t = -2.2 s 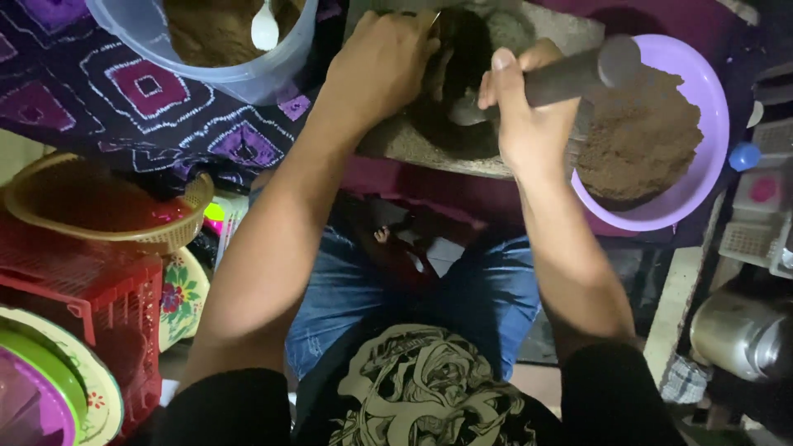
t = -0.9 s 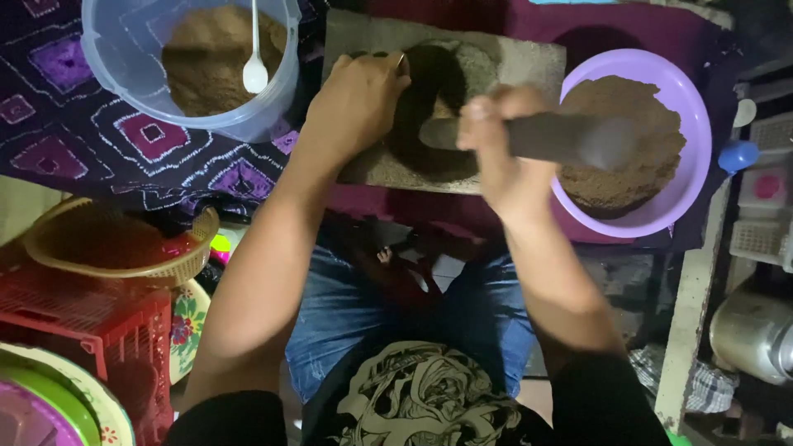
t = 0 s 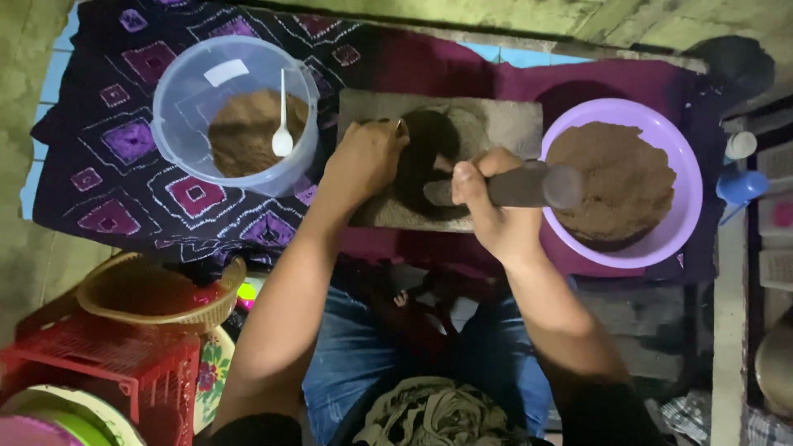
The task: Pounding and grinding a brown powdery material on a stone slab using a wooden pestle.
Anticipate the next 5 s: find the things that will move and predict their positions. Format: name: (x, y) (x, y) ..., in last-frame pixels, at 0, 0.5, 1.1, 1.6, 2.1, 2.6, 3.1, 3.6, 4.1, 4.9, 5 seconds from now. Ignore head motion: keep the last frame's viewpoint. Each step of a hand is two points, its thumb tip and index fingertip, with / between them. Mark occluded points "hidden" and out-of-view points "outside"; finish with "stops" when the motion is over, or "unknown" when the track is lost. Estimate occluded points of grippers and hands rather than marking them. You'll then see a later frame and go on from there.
dark wooden pestle: (506, 190) (499, 162) (473, 152) (477, 153) (488, 143) (474, 154) (474, 168) (480, 164) (489, 168) (482, 166) (495, 164)
right hand: (456, 162)/(466, 197) (454, 136)/(460, 176) (438, 130)/(445, 164) (443, 136)/(453, 166) (456, 123)/(469, 141) (439, 137)/(447, 174) (432, 150)/(441, 180) (448, 144)/(454, 175) (449, 149)/(455, 179) (445, 148)/(451, 179) (457, 140)/(463, 168)

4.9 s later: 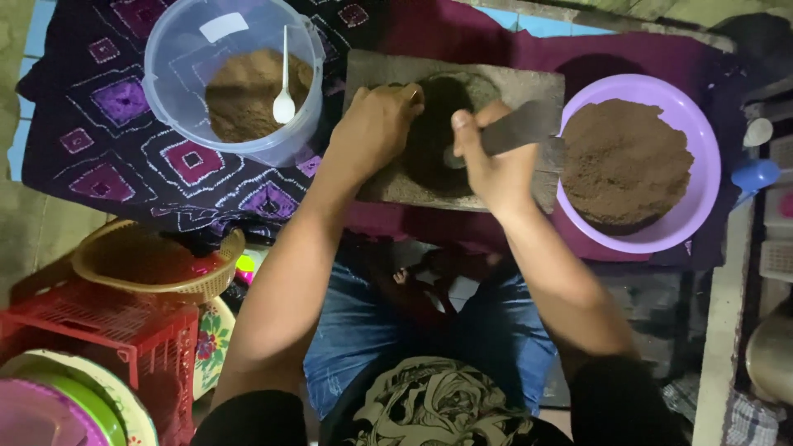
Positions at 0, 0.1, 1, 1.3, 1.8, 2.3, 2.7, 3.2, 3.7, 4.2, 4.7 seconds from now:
dark wooden pestle: (502, 136) (517, 134) (517, 91) (502, 101) (492, 125) (505, 124) (500, 121) (525, 96) (517, 102) (523, 99) (523, 107)
left hand: (417, 105)/(410, 113) (415, 106)/(412, 111) (417, 107)/(412, 113) (415, 106)/(412, 112) (418, 106)/(410, 116) (420, 101)/(414, 113) (417, 101)/(413, 112) (432, 118)/(432, 117) (441, 153)/(435, 159) (438, 137)/(436, 143) (433, 121)/(431, 132)
right hand: (462, 115)/(467, 149) (478, 106)/(481, 138) (476, 69)/(486, 99) (466, 80)/(473, 113) (452, 108)/(460, 147) (467, 98)/(477, 131) (463, 101)/(478, 130) (485, 80)/(496, 109) (475, 89)/(479, 126) (482, 86)/(486, 121) (481, 85)/(490, 128)

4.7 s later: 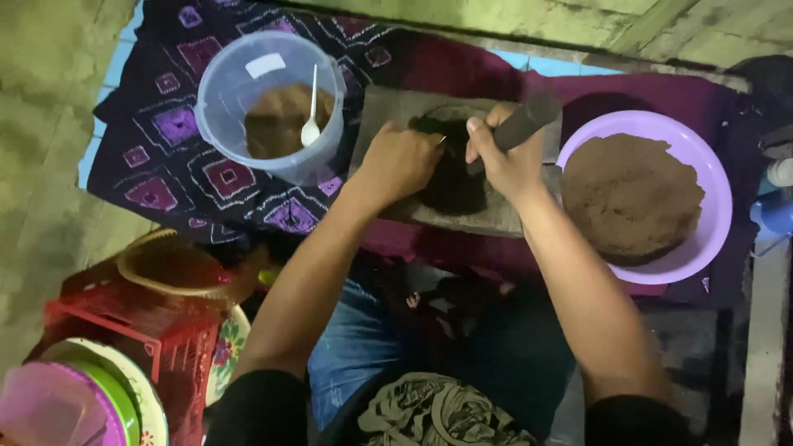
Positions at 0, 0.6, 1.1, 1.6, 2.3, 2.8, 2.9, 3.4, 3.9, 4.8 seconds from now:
dark wooden pestle: (511, 133) (515, 132) (563, 152) (588, 192) (592, 203) (571, 203) (571, 203) (565, 205) (570, 204) (529, 154)
left hand: (436, 146)/(435, 155) (436, 145)/(431, 155) (449, 139)/(453, 149) (459, 154)/(472, 158) (446, 159)/(451, 168) (436, 148)/(443, 155) (443, 149)/(445, 159) (445, 138)/(444, 142) (434, 149)/(430, 159) (412, 134)/(407, 140)
right hand: (472, 114)/(482, 151) (474, 114)/(481, 152) (526, 118)/(519, 153) (559, 153)/(555, 180) (564, 164)/(563, 191) (544, 164)/(538, 194) (542, 166)/(536, 196) (537, 170)/(536, 190) (543, 165)/(542, 196) (491, 128)/(498, 141)

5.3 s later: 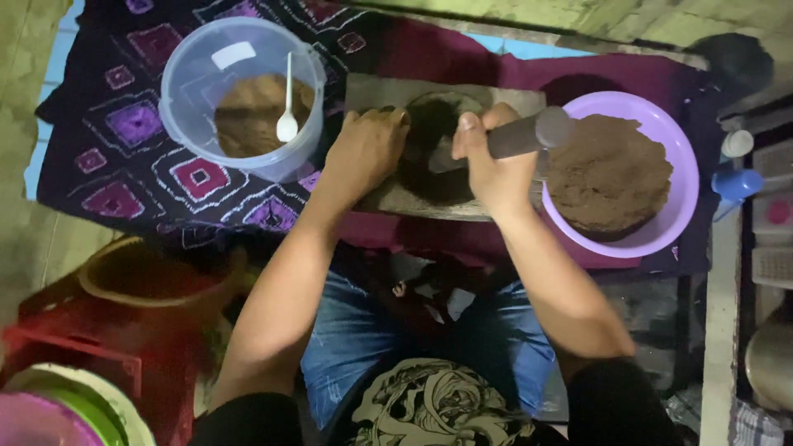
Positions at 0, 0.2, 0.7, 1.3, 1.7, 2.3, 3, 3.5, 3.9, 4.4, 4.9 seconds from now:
dark wooden pestle: (506, 141) (482, 141) (484, 142) (507, 150) (502, 152) (511, 134) (473, 131) (468, 146) (482, 132) (498, 126) (496, 136)
right hand: (464, 114)/(472, 129) (455, 117)/(461, 136) (451, 121)/(455, 160) (462, 125)/(467, 169) (461, 128)/(465, 172) (475, 106)/(479, 138) (441, 112)/(450, 142) (431, 128)/(440, 163) (450, 112)/(455, 140) (463, 105)/(471, 127) (463, 113)/(470, 145)

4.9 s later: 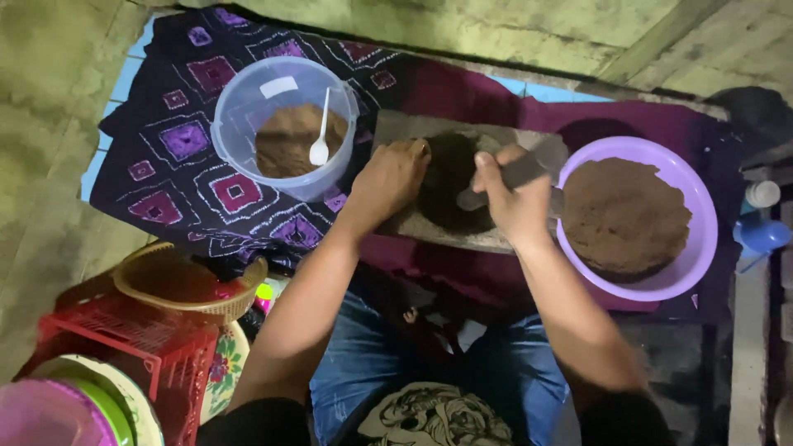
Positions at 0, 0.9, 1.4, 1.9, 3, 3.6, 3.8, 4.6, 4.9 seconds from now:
dark wooden pestle: (512, 175) (510, 171) (514, 146) (520, 156) (533, 152) (534, 156) (531, 157) (537, 152) (537, 151)
left hand: (420, 158)/(419, 161) (429, 149)/(422, 156) (440, 159)/(433, 161) (443, 161)/(435, 167) (455, 198)/(452, 204) (449, 170)/(441, 173) (444, 149)/(434, 158) (446, 172)/(435, 187) (449, 197)/(456, 200)
right hand: (482, 152)/(488, 180) (481, 150)/(482, 175) (482, 134)/(490, 148) (482, 144)/(489, 168) (498, 139)/(503, 164) stops

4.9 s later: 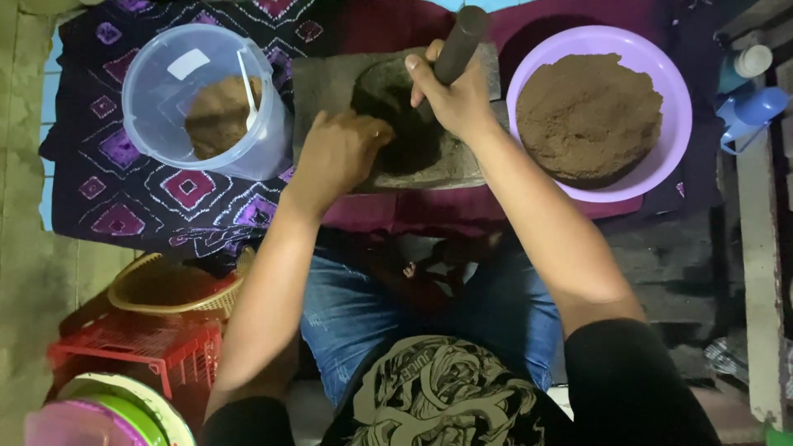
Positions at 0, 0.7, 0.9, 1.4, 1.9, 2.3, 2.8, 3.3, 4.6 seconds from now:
dark wooden pestle: (451, 63) (471, 78) (475, 74) (445, 96) (426, 122) (427, 124) (401, 113) (399, 116) (412, 109)
left hand: (379, 138)/(388, 139) (378, 125)/(385, 126) (394, 133)/(402, 134) (350, 100)/(350, 105) (352, 103)/(353, 108) (354, 103)/(356, 109) (356, 104)/(354, 111) (346, 98)/(355, 98) (360, 101)/(359, 104)
right hand: (408, 60)/(426, 88) (433, 58)/(443, 91) (434, 54)/(444, 86) (417, 83)/(422, 108) (393, 106)/(401, 133) (391, 108)/(402, 137) (362, 103)/(380, 131) (359, 100)/(375, 136) (371, 92)/(390, 128)

